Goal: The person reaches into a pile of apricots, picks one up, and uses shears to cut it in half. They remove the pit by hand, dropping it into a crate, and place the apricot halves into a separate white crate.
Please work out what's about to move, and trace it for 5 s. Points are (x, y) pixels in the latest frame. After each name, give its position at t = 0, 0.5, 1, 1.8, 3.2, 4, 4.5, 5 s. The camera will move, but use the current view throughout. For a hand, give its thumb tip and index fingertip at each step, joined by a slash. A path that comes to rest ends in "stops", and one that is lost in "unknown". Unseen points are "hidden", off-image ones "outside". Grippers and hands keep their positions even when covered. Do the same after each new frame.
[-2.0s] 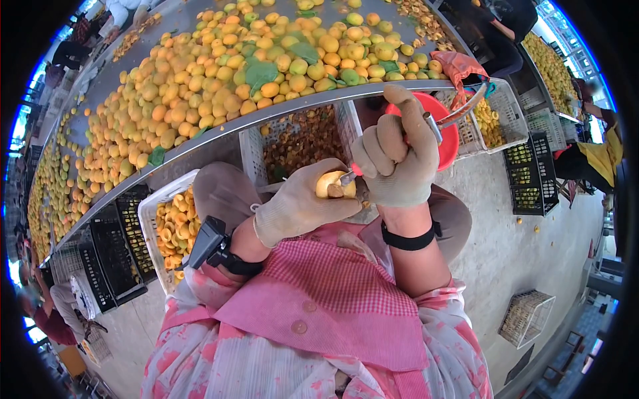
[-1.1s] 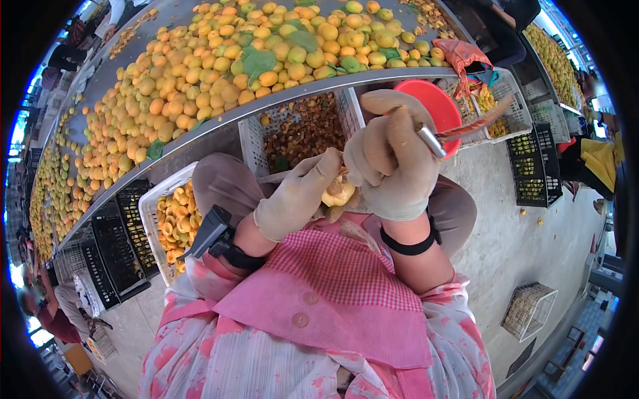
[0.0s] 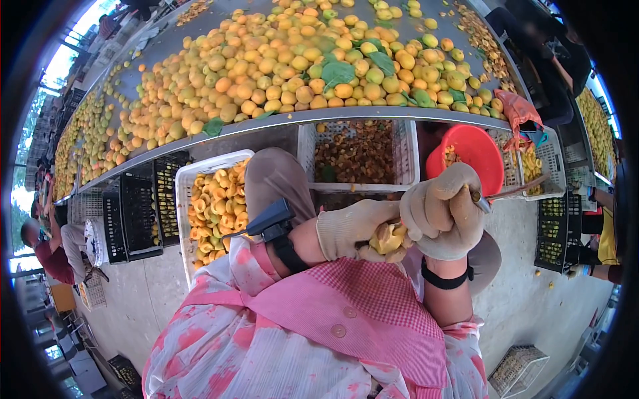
red-handled curved pitting knife: (473, 202) (483, 190) (410, 186) (398, 193) (409, 200) (405, 194) (436, 190) (495, 202)
cut apricot half: (387, 237) (385, 181) (381, 186) (376, 182) (393, 181) (386, 174) (383, 168) (403, 198)
left hand: (407, 205)/(415, 233) (394, 198)/(401, 164) (397, 214)/(399, 156) (385, 188)/(387, 169) (396, 184)/(397, 172) (378, 168)/(385, 169) (379, 177)/(387, 161) (396, 194)/(411, 184)
right hand: (474, 192)/(445, 193) (473, 162)/(453, 149) (395, 173)/(382, 167) (390, 177)/(373, 176) (393, 194)/(384, 197) (391, 183)/(384, 180) (431, 168)/(413, 168) (493, 164)/(479, 146)

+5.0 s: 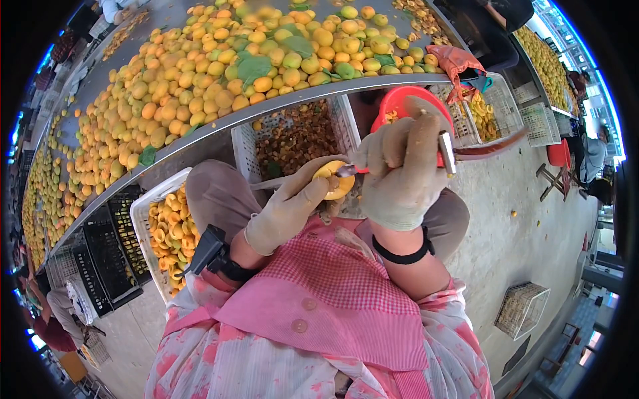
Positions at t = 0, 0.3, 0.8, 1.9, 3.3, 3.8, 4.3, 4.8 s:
red-handled curved pitting knife: (431, 160) (423, 158) (408, 172) (347, 174) (323, 180) (310, 181) (295, 181) (304, 167)
cut apricot half: (334, 180) (336, 182) (329, 199) (308, 173) (294, 184) (284, 183) (159, 190) (161, 188)
left hand: (324, 177)/(341, 162) (324, 172)/(345, 162) (338, 204)/(337, 181) (287, 157)/(300, 146) (281, 216)/(297, 198) (278, 200)/(287, 185) (155, 193)/(159, 189) (165, 189)/(166, 181)
right hand: (419, 118)/(398, 103) (393, 126)/(373, 109) (349, 156)/(345, 158) (312, 175)/(309, 159) (301, 188)/(294, 166) (285, 195)/(286, 160) (272, 183)/(273, 166) (282, 165)/(278, 157)

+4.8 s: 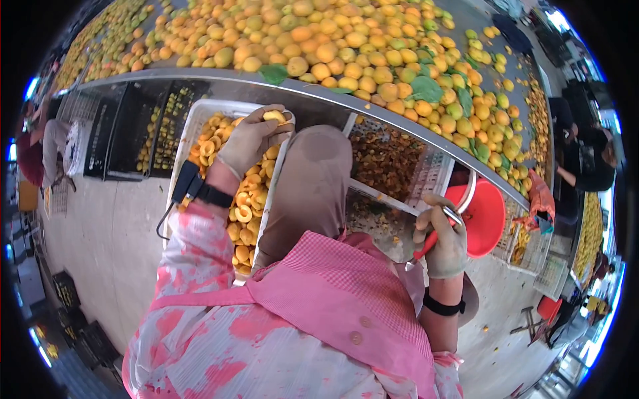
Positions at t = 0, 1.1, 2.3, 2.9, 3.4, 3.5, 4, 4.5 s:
red-handled curved pitting knife: (447, 223) (456, 229) (450, 241) (438, 249) (431, 250) (432, 246) (449, 228) (511, 215)
cut apricot half: (276, 118) (437, 222) (430, 227) (412, 245) (413, 246) (418, 233) hidden hidden
left hand: (279, 122)/(286, 115) (426, 235)/(446, 212) (425, 235)/(435, 217) (411, 261)/(405, 244) (409, 251)/(403, 241) (414, 237)/(414, 227) (439, 214)/(449, 193) (436, 206)/(448, 189)
right hand: (436, 209)/(427, 195) (444, 230)/(445, 202) (442, 233)/(428, 227) (424, 242)/(411, 252) (424, 236)/(407, 251) (433, 223)/(413, 236) (457, 206)/(448, 197) (514, 196)/(511, 193)

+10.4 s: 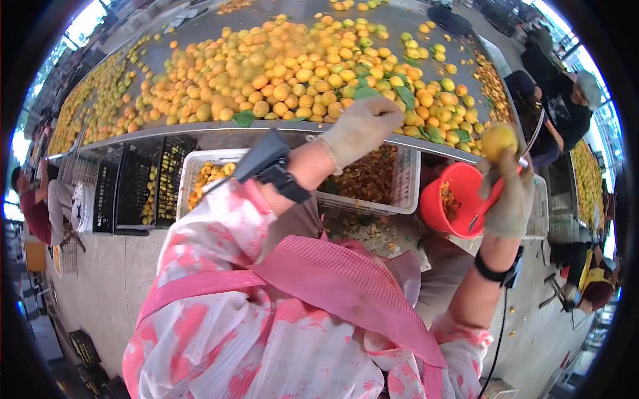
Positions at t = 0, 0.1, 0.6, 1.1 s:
red-handled curved pitting knife: (513, 175) (461, 193) (571, 217) (481, 186)
whole yellow apricot: (499, 142) (448, 155) (579, 191) (471, 162)
left hand: (399, 121)/(399, 120) (400, 130)/(398, 130) (384, 197)/(396, 188) (414, 180)/(413, 145)
right hand: (507, 148)/(502, 128) (462, 161)/(456, 135) (589, 201)/(575, 176) (493, 165)/(464, 149)

